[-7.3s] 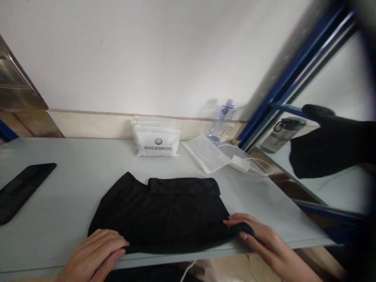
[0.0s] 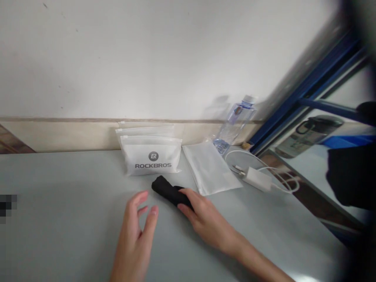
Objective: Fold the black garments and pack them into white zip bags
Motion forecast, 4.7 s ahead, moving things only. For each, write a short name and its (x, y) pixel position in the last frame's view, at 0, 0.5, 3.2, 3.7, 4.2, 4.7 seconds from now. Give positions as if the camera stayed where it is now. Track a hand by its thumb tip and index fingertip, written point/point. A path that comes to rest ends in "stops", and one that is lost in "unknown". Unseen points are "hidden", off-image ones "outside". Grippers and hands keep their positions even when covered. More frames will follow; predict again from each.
black garment: (172, 193) (156, 207) (143, 266) (135, 232) (152, 175) (153, 177)
frosted white zip bag: (210, 168) (210, 168) (103, 262) (148, 221) (155, 169) (156, 171)
left hand: (155, 206)/(151, 196) (160, 180)/(158, 180) (186, 239)/(185, 242) (160, 185)/(157, 194) (123, 157)/(125, 155) (117, 175)/(120, 168)
right hand: (180, 206)/(173, 199) (163, 194)/(161, 205) (172, 218)/(161, 222) (184, 187)/(190, 204) (182, 160)/(180, 166) (191, 175)/(186, 166)

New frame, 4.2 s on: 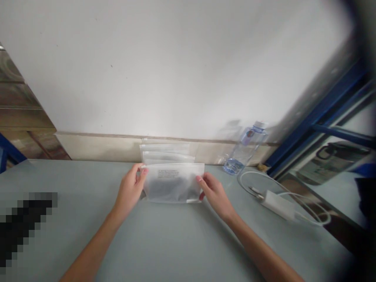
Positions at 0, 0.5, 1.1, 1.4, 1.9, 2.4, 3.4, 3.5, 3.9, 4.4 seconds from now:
black garment: (170, 188) (169, 191) (169, 191) (169, 191) (169, 191) (169, 191) (169, 191) (170, 196) (182, 245) (180, 257)
frosted white zip bag: (173, 183) (171, 185) (171, 185) (171, 185) (171, 185) (171, 185) (171, 185) (173, 189) (194, 234) (190, 246)
left hand: (147, 170)/(146, 168) (136, 186)/(139, 179) (136, 187)/(138, 180) (136, 188)/(138, 181) (136, 189)/(137, 181) (135, 188)/(136, 181) (139, 181)/(142, 183) (144, 182)/(147, 185) (161, 202)/(153, 217) (163, 216)/(145, 231)
right hand: (199, 176)/(196, 182) (206, 193)/(200, 183) (205, 195)/(201, 183) (206, 195)/(201, 184) (206, 196)/(201, 184) (206, 196)/(201, 185) (204, 193)/(198, 184) (205, 194)/(197, 184) (213, 195)/(206, 197) (163, 217)/(172, 223)

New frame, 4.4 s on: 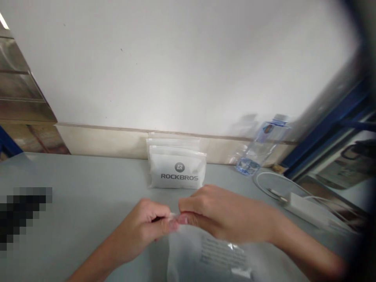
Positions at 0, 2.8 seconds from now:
black garment: (206, 273) (172, 229)
frosted white zip bag: (214, 257) (271, 218)
left hand: (179, 217)/(156, 235) (173, 199)/(157, 181)
right hand: (180, 218)/(190, 227) (261, 180)/(260, 187)

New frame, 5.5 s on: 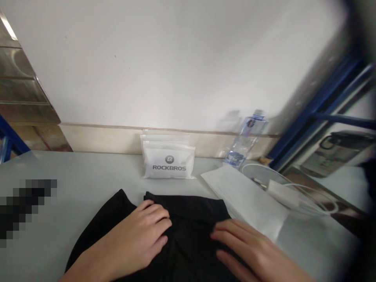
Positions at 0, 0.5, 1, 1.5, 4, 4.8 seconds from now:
black garment: (182, 239) (180, 227) (169, 235) (171, 229) stops
black garment: hidden hidden hidden hidden (102, 68) (201, 229)
white ROCKBROS zip bag: (169, 161) (169, 161) (169, 161) (173, 159) (243, 132) (264, 214)
left hand: (166, 235)/(173, 231) (162, 228)/(167, 200) (152, 189)/(155, 182) (153, 140)/(153, 141) (116, 79)/(109, 71) (184, 242)/(202, 229)
right hand: (218, 244)/(205, 236) (208, 190)/(197, 178) (193, 201)/(184, 190) (193, 148)/(194, 146) (246, 144)/(240, 148) (227, 255)/(186, 224)

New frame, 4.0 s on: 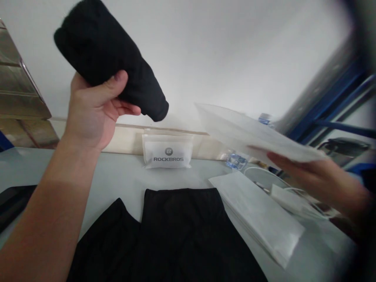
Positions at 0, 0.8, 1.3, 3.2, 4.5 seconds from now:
black garment: (109, 56) (224, 249) (199, 260) (173, 259) (180, 231)
white ROCKBROS zip bag: (256, 137) (281, 226) stops
white ROCKBROS zip bag: (169, 152) (169, 152) (169, 152) (169, 152) (183, 142)
left hand: (127, 70)/(119, 59) (198, 259)/(215, 243) (142, 241)/(150, 217) (140, 264)/(155, 240) (178, 118)/(173, 128)
right hand: (258, 150)/(250, 153) (240, 269)/(195, 235) (218, 261)/(201, 224) (205, 258)/(188, 224) (193, 129)/(188, 117)

